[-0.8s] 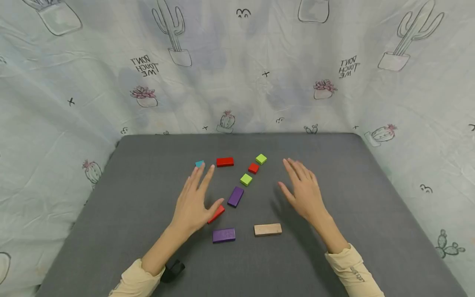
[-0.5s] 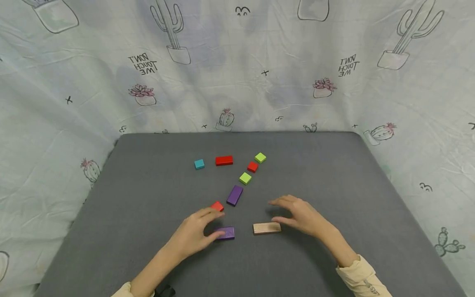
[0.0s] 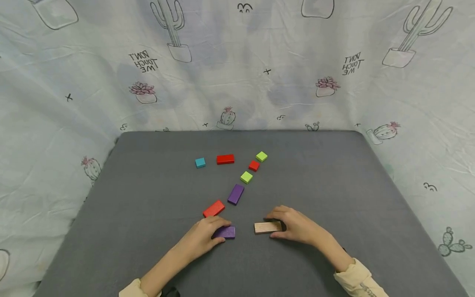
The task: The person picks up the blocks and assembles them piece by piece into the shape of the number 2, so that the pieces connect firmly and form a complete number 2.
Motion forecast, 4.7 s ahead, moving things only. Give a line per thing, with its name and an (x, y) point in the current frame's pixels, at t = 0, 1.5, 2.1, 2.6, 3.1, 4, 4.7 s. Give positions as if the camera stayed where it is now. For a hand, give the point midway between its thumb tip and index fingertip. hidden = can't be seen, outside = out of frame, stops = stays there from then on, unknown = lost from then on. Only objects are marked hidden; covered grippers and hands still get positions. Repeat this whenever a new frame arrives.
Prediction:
natural wooden rectangular block: (268, 227) (268, 226) (262, 220) (253, 222) (251, 222) (245, 222) (246, 222)
purple rectangular block: (225, 233) (222, 225) stops
right hand: (266, 231) (266, 231) (261, 223) (252, 224) (250, 225) (243, 226) (245, 227)

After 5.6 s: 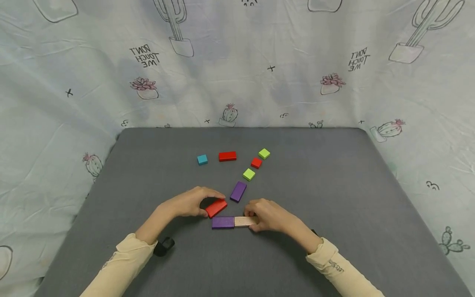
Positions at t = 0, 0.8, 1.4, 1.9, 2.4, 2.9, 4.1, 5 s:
left hand: (214, 209) (215, 208) (218, 200) (219, 205) (222, 207) (221, 210) (222, 211) (222, 222)

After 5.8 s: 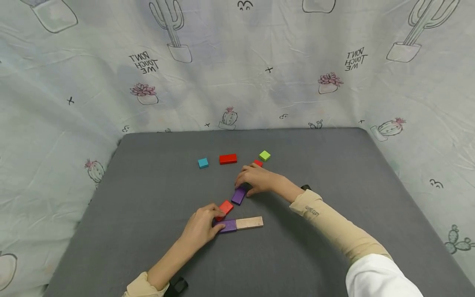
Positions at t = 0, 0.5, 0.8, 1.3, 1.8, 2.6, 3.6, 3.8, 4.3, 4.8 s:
lime green square block: hidden hidden hidden hidden hidden (249, 175) (250, 174) (248, 174) (240, 173) (239, 176)
right hand: (239, 194) (235, 190) (232, 191) (232, 191) (232, 189) (241, 181) (247, 176) (246, 176) (238, 175) (237, 177)

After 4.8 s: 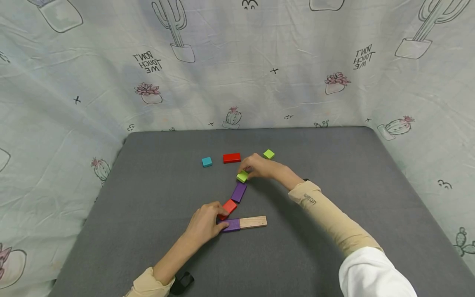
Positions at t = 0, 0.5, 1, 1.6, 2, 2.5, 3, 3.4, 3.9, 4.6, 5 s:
right hand: (240, 178) (242, 179) (241, 180) (243, 179) (243, 179) (243, 181) (241, 181) (240, 180) (241, 179) (259, 164) (257, 163)

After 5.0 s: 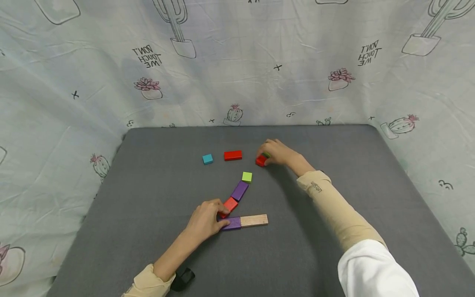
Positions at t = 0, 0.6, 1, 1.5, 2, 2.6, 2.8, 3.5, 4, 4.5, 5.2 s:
small red square block: (261, 161) (247, 160) (249, 162) (249, 167) stops
right hand: (258, 161) (244, 163) (245, 166) (246, 171) (246, 169) (244, 168) (243, 168) (244, 167) (245, 168) (245, 168) (248, 160)

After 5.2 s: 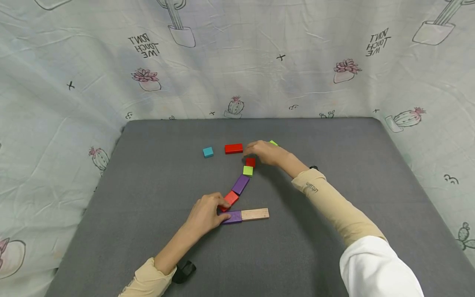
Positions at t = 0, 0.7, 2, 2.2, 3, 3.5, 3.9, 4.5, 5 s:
lime green square block: (273, 144) (273, 144) (273, 144) (273, 144) (270, 146) (256, 143) (246, 149) (236, 153) (237, 155)
right hand: (249, 155) (245, 162) (243, 164) (244, 164) (266, 146) (253, 145) (242, 151) (232, 157) (232, 158)

